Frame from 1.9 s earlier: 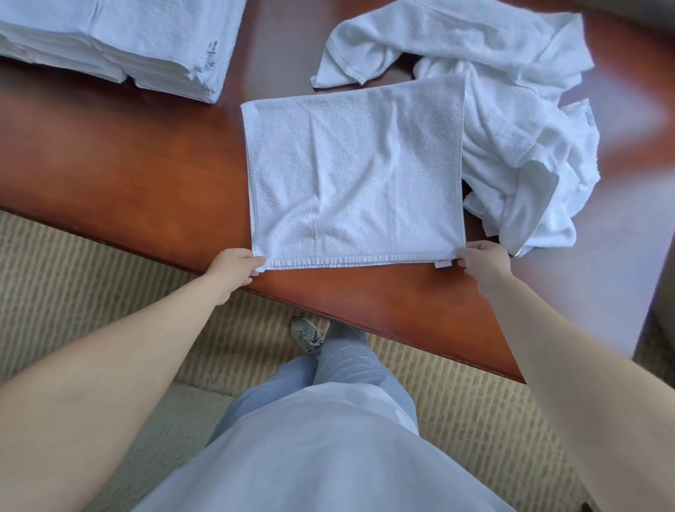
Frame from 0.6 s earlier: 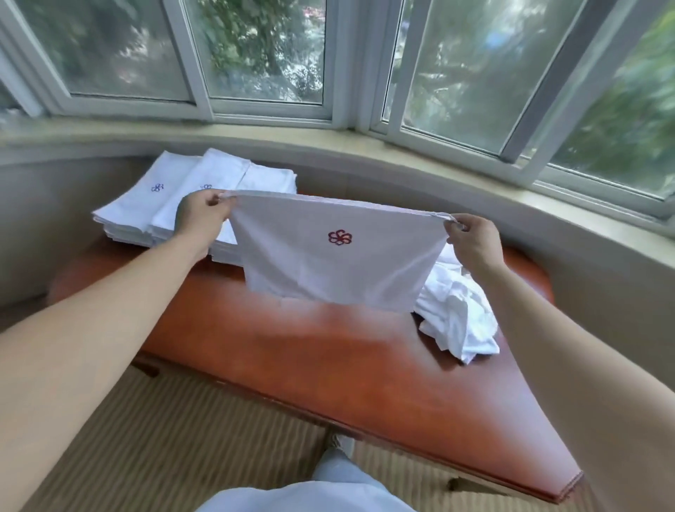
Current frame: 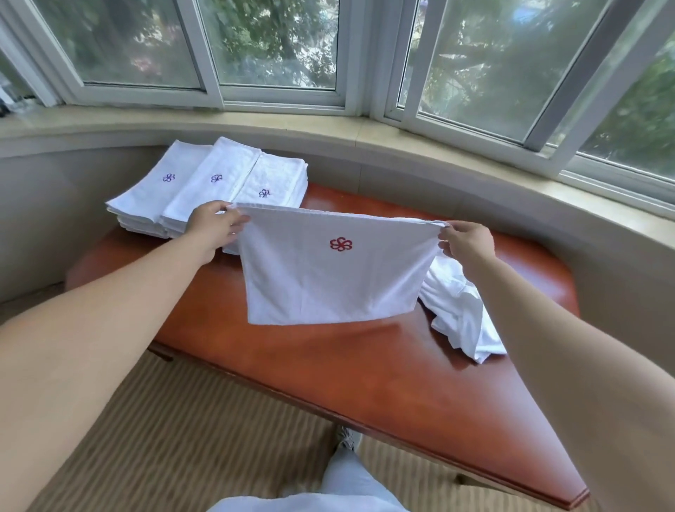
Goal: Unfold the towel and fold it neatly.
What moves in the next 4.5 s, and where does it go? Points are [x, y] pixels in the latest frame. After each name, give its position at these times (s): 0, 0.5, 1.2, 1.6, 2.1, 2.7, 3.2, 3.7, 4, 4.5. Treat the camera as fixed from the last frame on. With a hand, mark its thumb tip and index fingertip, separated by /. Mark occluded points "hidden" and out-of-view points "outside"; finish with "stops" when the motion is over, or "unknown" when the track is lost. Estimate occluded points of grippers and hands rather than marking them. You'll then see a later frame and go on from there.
white towel with red flower: [335, 264] [335, 290] [331, 341] [332, 337] [333, 336] [332, 339] [332, 339] [355, 348] [375, 347] [336, 303]
left hand: [238, 211]/[236, 210] [244, 307]/[249, 309] [248, 326]/[250, 329] [262, 306]/[262, 307] [267, 307]/[265, 299] [316, 342]/[316, 320] [322, 338]/[320, 316] [390, 324]/[399, 304] [394, 315]/[396, 315] [351, 265]/[353, 261]
right hand: [448, 231]/[439, 229] [433, 314]/[428, 314] [418, 342]/[416, 347] [407, 317]/[400, 318] [407, 316]/[402, 318] [333, 342]/[338, 322] [395, 351]/[402, 332] [403, 360]/[406, 363] [401, 356]/[402, 359] [389, 289]/[389, 291]

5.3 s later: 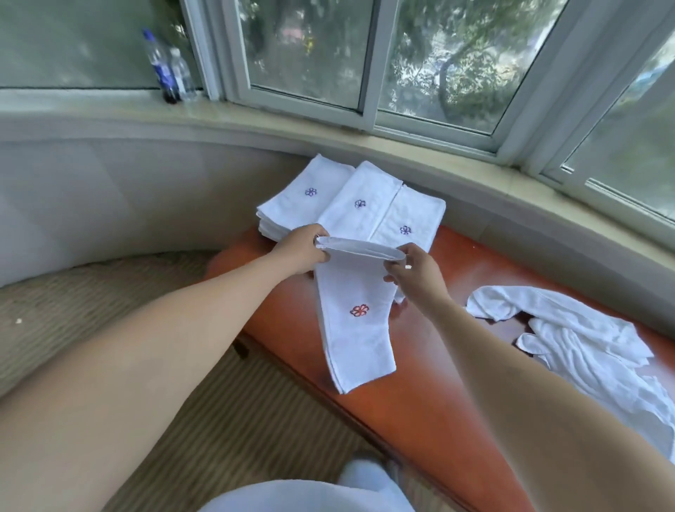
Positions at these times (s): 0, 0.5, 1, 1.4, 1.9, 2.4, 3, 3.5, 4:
white towel with red flower: [358, 310] [281, 229] [272, 158] [291, 145] [307, 169] [309, 191] stops
left hand: [328, 257]/[326, 247] [250, 170]/[254, 167] [248, 95]/[245, 91] [280, 86]/[279, 81] [309, 123]/[307, 123] [313, 151]/[319, 144] [292, 202]/[306, 195] [285, 237]/[300, 232] [384, 318]/[406, 299]
right hand: [390, 265]/[391, 262] [311, 186]/[314, 186] [299, 112]/[304, 115] [319, 100]/[324, 107] [343, 133]/[343, 137] [341, 167]/[350, 158] [318, 206]/[335, 194] [302, 249]/[315, 244] [405, 342]/[426, 328]

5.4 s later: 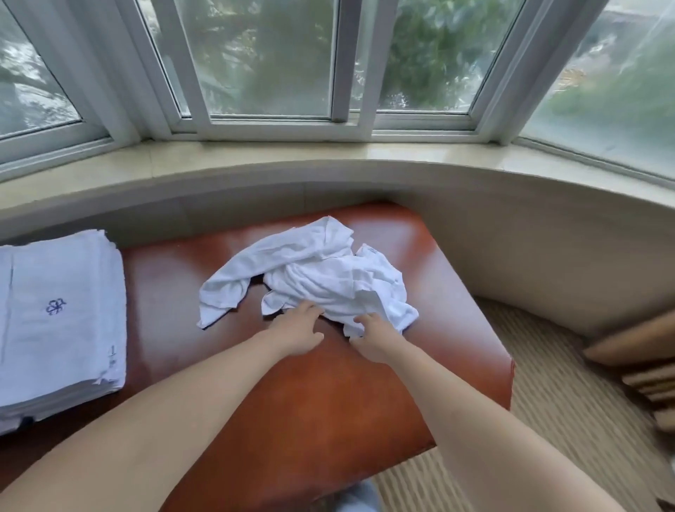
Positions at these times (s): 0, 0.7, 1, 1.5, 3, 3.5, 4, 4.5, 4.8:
white towel with red flower: [337, 285] [345, 290] [331, 303] [257, 395] [203, 329] [259, 381] [219, 338] [232, 341] [217, 351]
left hand: [321, 335]/[321, 308] [331, 285]/[330, 305] [290, 322]/[289, 319] [166, 464]/[178, 456] [131, 382]/[147, 378] [149, 419]/[172, 418] [79, 360]/[94, 351] [55, 386]/[57, 381] [31, 383]/[22, 387]
right hand: [353, 336]/[357, 319] [347, 303]/[337, 310] [295, 334]/[292, 338] [240, 469]/[238, 472] [224, 281]/[217, 294] [307, 320]/[305, 325] [284, 268]/[283, 266] [296, 255]/[293, 260] [290, 270]/[280, 260]

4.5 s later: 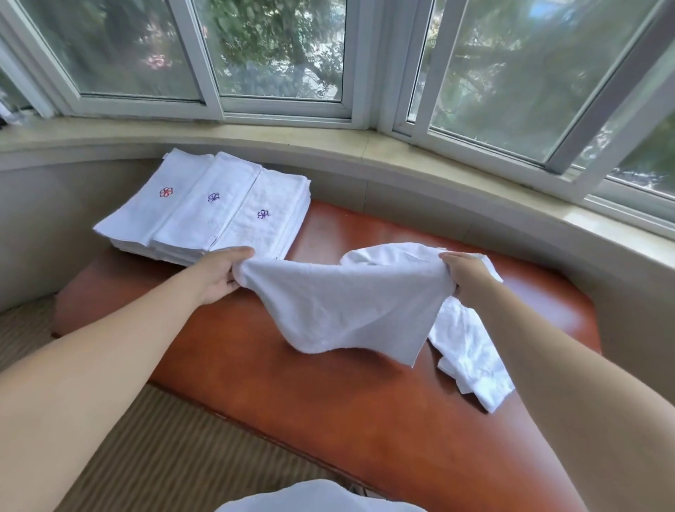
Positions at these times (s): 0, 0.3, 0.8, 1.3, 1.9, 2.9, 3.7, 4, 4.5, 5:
white towel with red flower: [348, 303] [335, 303] [346, 286] [348, 341] [340, 350] [343, 348] [339, 349] stops
left hand: [255, 253]/[256, 252] [247, 244]/[244, 243] [243, 267]/[247, 269] [231, 311]/[233, 316] [279, 316]/[275, 300] [274, 396]/[253, 389] [253, 383]/[247, 387] [251, 408]/[245, 411] [258, 404]/[251, 402] [254, 410]/[250, 411]
right hand: [442, 264]/[436, 267] [431, 272]/[427, 260] [450, 274]/[438, 275] [466, 352]/[468, 354] [412, 336]/[414, 323] [422, 404]/[426, 400] [423, 396]/[426, 400] [414, 420]/[414, 424] [410, 420]/[412, 417] [412, 416]/[414, 417]

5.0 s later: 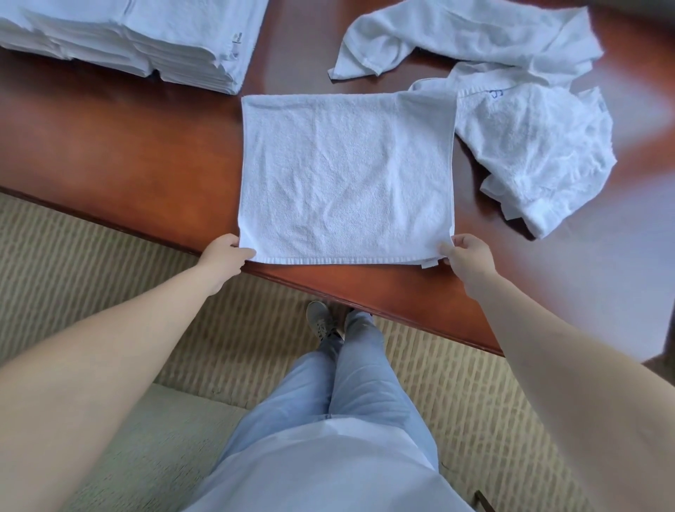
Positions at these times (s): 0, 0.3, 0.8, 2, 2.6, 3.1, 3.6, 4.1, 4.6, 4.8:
white towel with red flower: [347, 179] [348, 179] [341, 73] [332, 197] [338, 176] [339, 179] [339, 179] [337, 171] [375, 189] [379, 188]
left hand: [251, 252]/[246, 253] [242, 245]/[245, 249] outside [215, 245]/[221, 239] [230, 125]/[235, 129] [326, 176]/[327, 152] [301, 186]/[290, 154] [383, 165]/[378, 141] [426, 142]/[443, 123] [427, 134]/[433, 136]
right hand: [442, 248]/[445, 248] [454, 256]/[454, 246] outside [454, 245]/[452, 252] [449, 136]/[437, 142] [360, 168]/[365, 143] [400, 183]/[409, 156] [436, 194]/[443, 203] [434, 206]/[429, 209] [437, 202]/[433, 204]

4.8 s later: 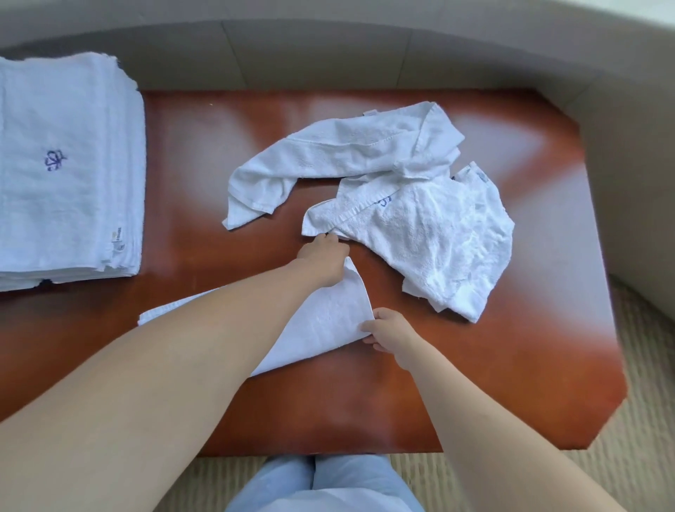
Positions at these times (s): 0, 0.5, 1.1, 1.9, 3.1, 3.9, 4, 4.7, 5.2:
white towel with red flower: [306, 322] [234, 331] outside outside [42, 148] [29, 151] [29, 158] [44, 160] [44, 160]
left hand: [333, 263]/[340, 259] [221, 269]/[227, 265] outside outside outside outside/[5, 230] outside/[3, 239] outside [24, 380]/[37, 326]
right hand: [363, 327]/[362, 324] [303, 304]/[304, 298] outside outside [39, 60]/[42, 17] [69, 226]/[98, 188] [68, 240]/[95, 202] [50, 314]/[57, 268] [54, 378]/[72, 327]

